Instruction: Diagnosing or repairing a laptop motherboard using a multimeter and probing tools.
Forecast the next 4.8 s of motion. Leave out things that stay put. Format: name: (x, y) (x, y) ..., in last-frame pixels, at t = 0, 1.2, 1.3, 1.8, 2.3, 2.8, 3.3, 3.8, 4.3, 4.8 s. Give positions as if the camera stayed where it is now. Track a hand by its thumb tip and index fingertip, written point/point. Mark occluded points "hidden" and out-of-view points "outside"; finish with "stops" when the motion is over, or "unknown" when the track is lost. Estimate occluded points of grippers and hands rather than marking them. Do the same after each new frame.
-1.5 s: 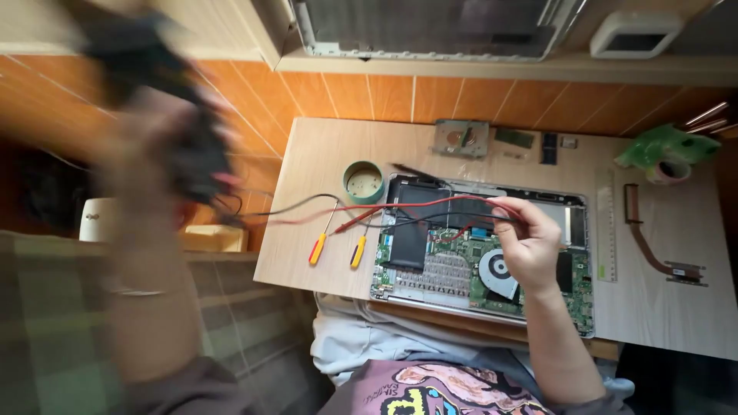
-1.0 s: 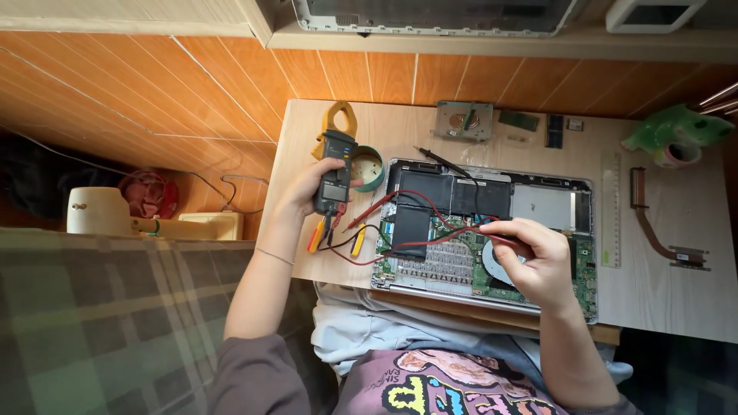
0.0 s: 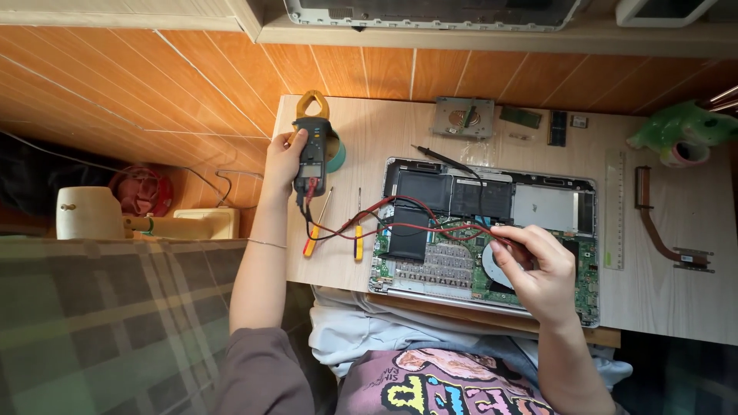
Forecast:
black and yellow clamp multimeter: (311, 145) (322, 124) stops
red test probe with lead: (369, 211) (369, 212) (368, 212) (369, 215) (371, 215) (378, 208) (418, 149) (408, 183) (430, 207) (531, 237)
black test probe with lead: (437, 157) (444, 159) (445, 160) (446, 160) (451, 163) (461, 170) (441, 184) (449, 227) (526, 250) (637, 283)
left hand: (304, 130)/(305, 136) (342, 152)/(298, 103) (339, 153)/(300, 103) (343, 143)/(300, 90) (463, 237)/(457, 271) (458, 209)/(471, 218) (438, 168)/(455, 176) (437, 251)/(448, 254) (404, 279)/(411, 266) (330, 276)/(337, 262)
right hand: (493, 245)/(497, 229) (494, 255)/(496, 241) (494, 257)/(496, 241) (493, 258)/(493, 242) (458, 287)/(444, 272) (431, 311)/(411, 292) (413, 340)/(394, 313) (466, 214)/(420, 229) (473, 222)/(453, 233) (604, 314)/(589, 348)

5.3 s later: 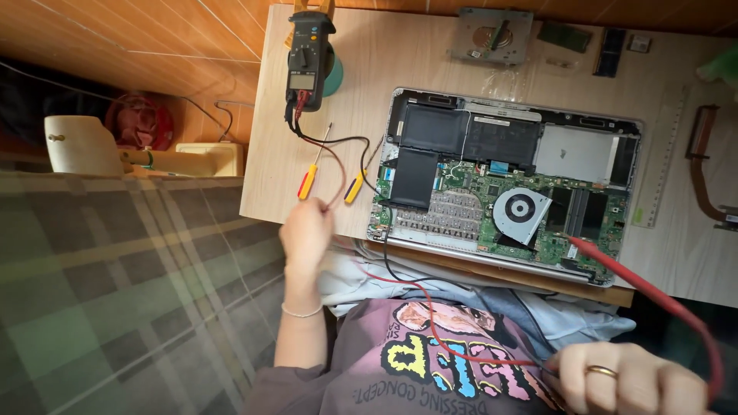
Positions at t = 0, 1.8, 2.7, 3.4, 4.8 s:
red test probe with lead: (617, 267) (641, 212) (575, 212) (437, 185) (402, 188)
black test probe with lead: hidden (683, 249) (556, 263) (529, 260) (410, 203)
left hand: (335, 212)/(329, 212) (383, 286)/(373, 295) (403, 259)/(412, 254) (422, 204)/(446, 185) (401, 203)/(410, 186)
right hand: (693, 402)/outside (657, 262)/(606, 279) (544, 267)/(518, 278) (525, 250)/(488, 233) (494, 221)/(515, 188)

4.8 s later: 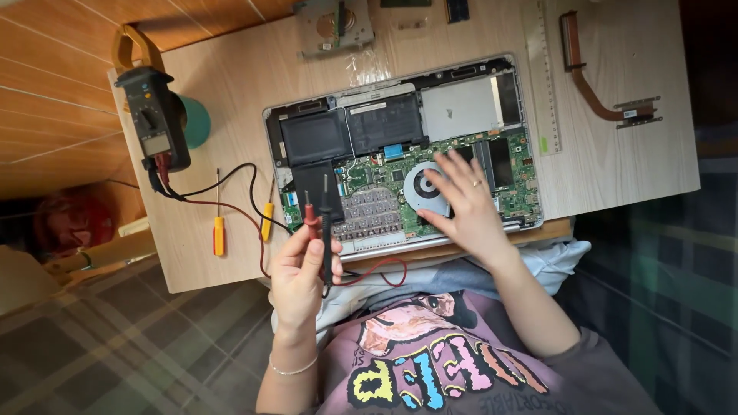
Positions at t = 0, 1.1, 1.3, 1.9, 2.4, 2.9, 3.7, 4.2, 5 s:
black and yellow clamp multimeter: (150, 101) (150, 101) (150, 101) (150, 101) (155, 106) (292, 163) (314, 157) (308, 149) (306, 136)
red test probe with lead: (311, 226) (383, 244) (401, 255) (417, 284) (428, 283) (435, 284) (435, 280) (434, 279) (425, 237)
black test probe with lead: (326, 236) (393, 249) (410, 262) (425, 279) (436, 282) (441, 279) (446, 284) (449, 286) (386, 232)
left hand: (315, 243)/(320, 218) (382, 260)/(388, 236) (404, 272)/(407, 242) (267, 222)/(267, 212) (192, 143)/(116, 110) (267, 192)/(255, 143) (285, 200)/(270, 136) (260, 178)/(250, 136) (257, 132)/(258, 100)
right hand: (419, 214)/(425, 176) (405, 263)/(405, 239) (416, 256)/(413, 241) (417, 261)/(414, 256) (414, 252)/(420, 246) (417, 255)/(428, 249) (419, 257)/(428, 251) (418, 257)/(426, 252) (395, 231)/(396, 219)

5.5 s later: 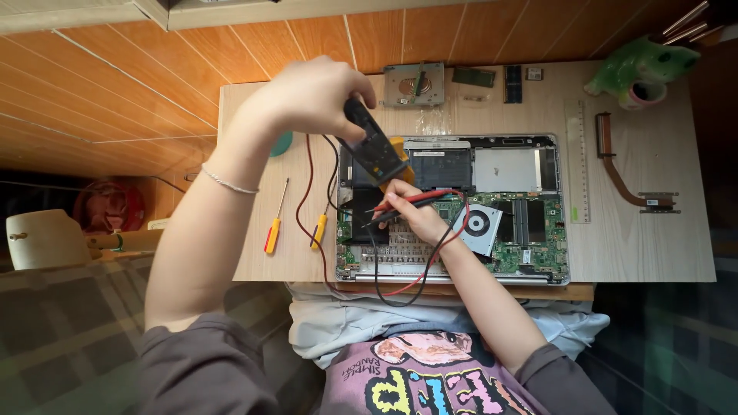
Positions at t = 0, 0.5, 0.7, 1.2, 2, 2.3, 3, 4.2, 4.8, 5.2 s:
black and yellow clamp multimeter: (372, 148) (374, 134) (380, 136) (331, 144) (261, 58) (280, 56) hidden (453, 64) stops
red test probe with lead: (415, 198) (421, 200) (417, 215) (390, 265) (365, 360) (409, 311) (396, 333) hidden hidden hidden
black test probe with lead: (401, 210) (400, 210) (402, 222) (391, 269) (374, 343) (431, 322) hidden (414, 327) stops
left hand: (354, 134)/(364, 103) (351, 150)/(339, 153) (373, 168)/(363, 152) (356, 178)/(334, 147) (279, 92)/(265, 58) (300, 95)/(289, 55) unknown
right hand: (392, 194)/(391, 203) (393, 191)/(392, 203) (389, 206)/(390, 217) (360, 261)/(364, 247) (370, 353)/(364, 340) (411, 329)/(420, 325) (406, 335)/(422, 336) (374, 373)/(383, 366) (377, 369)/(382, 365) (379, 366)/(383, 360)

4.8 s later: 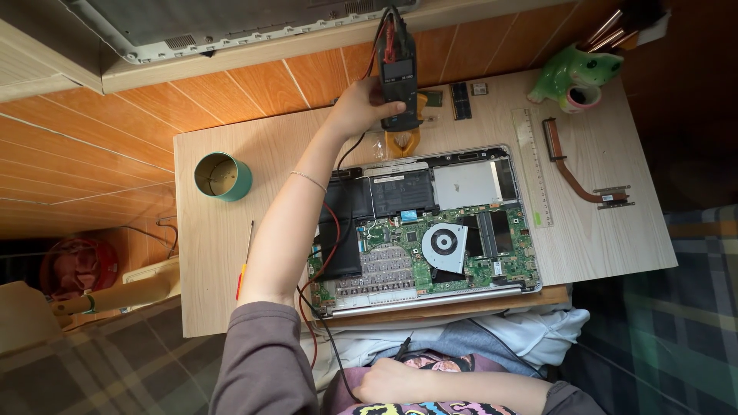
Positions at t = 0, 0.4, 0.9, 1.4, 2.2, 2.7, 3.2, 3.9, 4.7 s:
black and yellow clamp multimeter: (399, 86) (400, 85) (390, 90) (393, 88) (397, 84) (396, 80) (398, 79) (379, 104) (379, 104)
red test probe with lead: hidden hidden hidden hidden (356, 394) (352, 383) (355, 376) (396, 289) (360, 315)
black test probe with lead: (404, 348) (405, 346) (406, 345) (407, 344) (409, 342) (409, 333) (414, 330) (399, 327) (378, 323)
left hand: (403, 109)/(393, 89) (402, 109)/(391, 85) (390, 113)/(381, 84) (396, 109)/(374, 86) (397, 108)/(373, 93) (397, 106)/(370, 100) (395, 104)/(368, 104) (370, 356)/(371, 329) (376, 334)/(381, 316)
right hand: (370, 398)/(375, 393) (371, 395)/(375, 389) (371, 395)/(376, 389) (372, 391)/(378, 386) (373, 387)/(378, 382) (365, 392)/(374, 369) (369, 385)/(379, 364) (390, 299)/(386, 319) (369, 326)/(352, 304)

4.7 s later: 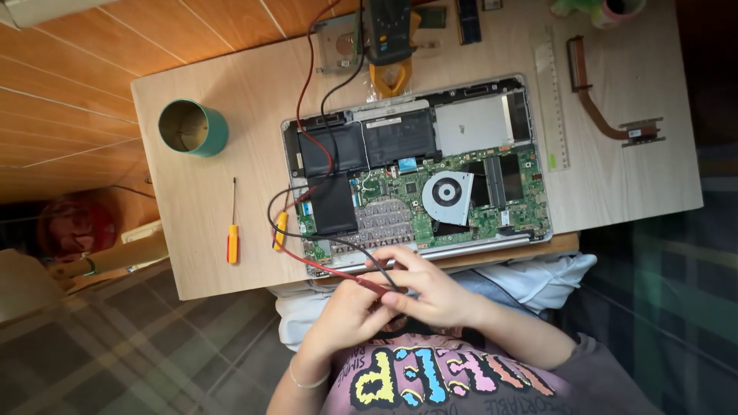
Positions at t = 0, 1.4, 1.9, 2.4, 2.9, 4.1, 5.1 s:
black and yellow clamp multimeter: (389, 32) (389, 32) (389, 32) (381, 15) (384, 13) (376, 24) (381, 24)
red test probe with lead: (375, 287) (170, 342) (294, 204) hidden hidden hidden hidden
black test probe with lead: (394, 295) hidden (628, 136) (560, 149) (507, 159) (556, 202) (559, 199)
left hand: (393, 305)/(397, 287) (210, 325)/(214, 311) (296, 134)/(293, 98) (392, 38)/(374, 20) (399, 27)/(378, 21) (385, 36)/(366, 27) (380, 43)/(363, 24)

